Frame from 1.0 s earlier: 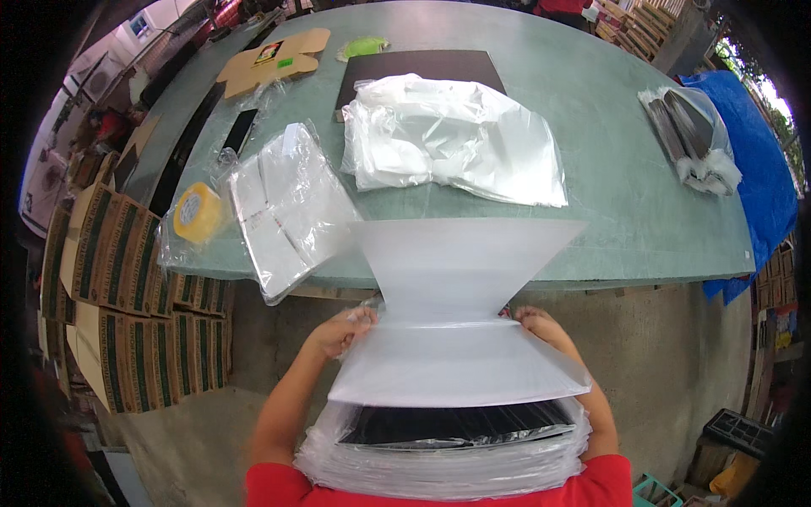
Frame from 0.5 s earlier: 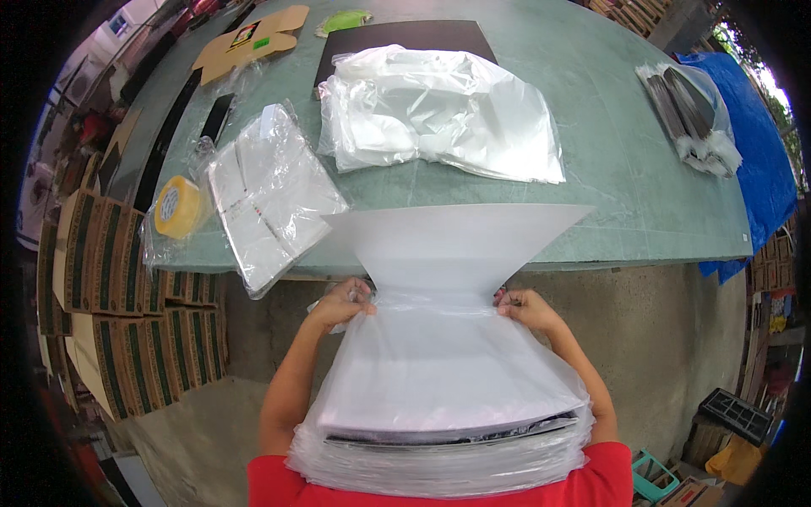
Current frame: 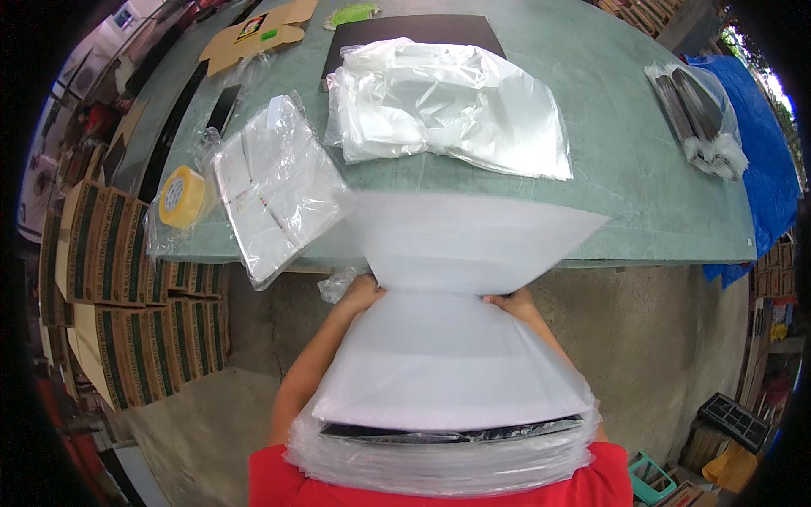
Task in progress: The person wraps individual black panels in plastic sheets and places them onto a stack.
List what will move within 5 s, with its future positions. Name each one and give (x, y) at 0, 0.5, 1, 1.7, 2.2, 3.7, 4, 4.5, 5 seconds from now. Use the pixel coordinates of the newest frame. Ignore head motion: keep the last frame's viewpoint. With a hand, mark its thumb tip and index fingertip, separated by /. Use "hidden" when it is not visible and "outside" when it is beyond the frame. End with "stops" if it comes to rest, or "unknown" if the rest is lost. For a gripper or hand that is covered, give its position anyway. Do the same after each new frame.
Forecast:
stack of plastic-wrapped panels: (444, 416) (444, 431) (439, 447) (454, 439) stops
black panel with white backing: (463, 243) (451, 230) (461, 229) (461, 229) (461, 229) (461, 229) (461, 229) (461, 229) (460, 251)
clear plastic sheet: (340, 286) (340, 286) (340, 286) (448, 268) (449, 270) (434, 301) (469, 246) (443, 279) (475, 187)
left hand: (387, 293)/(383, 280) (402, 328)/(399, 315) (410, 442)/(429, 424) (428, 249)/(428, 245) (417, 241)/(408, 232) (384, 238)/(401, 246) (377, 298)/(364, 293) (359, 320)/(352, 310) (327, 190)/(359, 145)
right hand: (483, 299)/(498, 284) (488, 323)/(497, 336) (480, 410)/(440, 385) (457, 285)/(456, 263) (489, 287)/(485, 275) (495, 409)/(480, 398) (527, 263)/(511, 228) (543, 264)/(542, 261) (596, 199)/(591, 173)

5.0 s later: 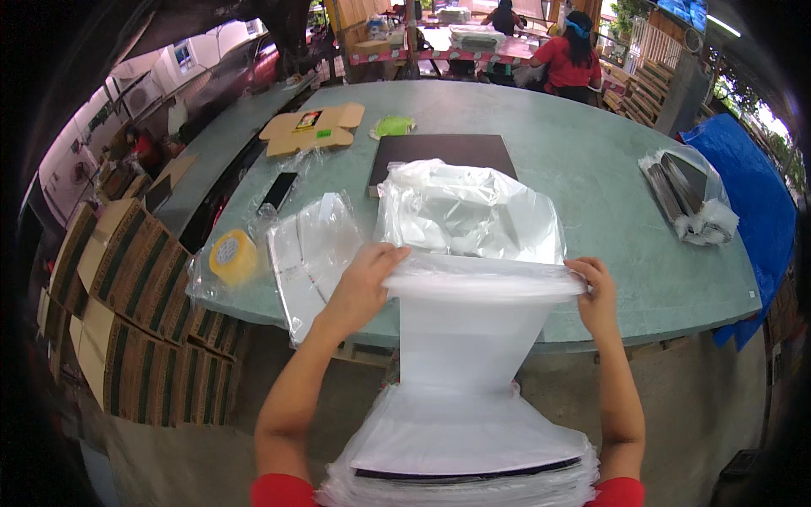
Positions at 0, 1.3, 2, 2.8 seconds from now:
stack of plastic-wrapped panels: (459, 454) outside outside (457, 346)
black panel with white backing: (469, 323) (466, 432) (474, 443) hidden
clear plastic sheet: (482, 281) (484, 456) (477, 453) hidden
left hand: (373, 277)/(401, 246) (396, 398)/(398, 399) (404, 373)/(396, 376) (405, 372)/(377, 342)
right hand: (578, 286)/(572, 265) (515, 389)/(512, 391) (508, 381)/(510, 380) (515, 371)/(527, 348)

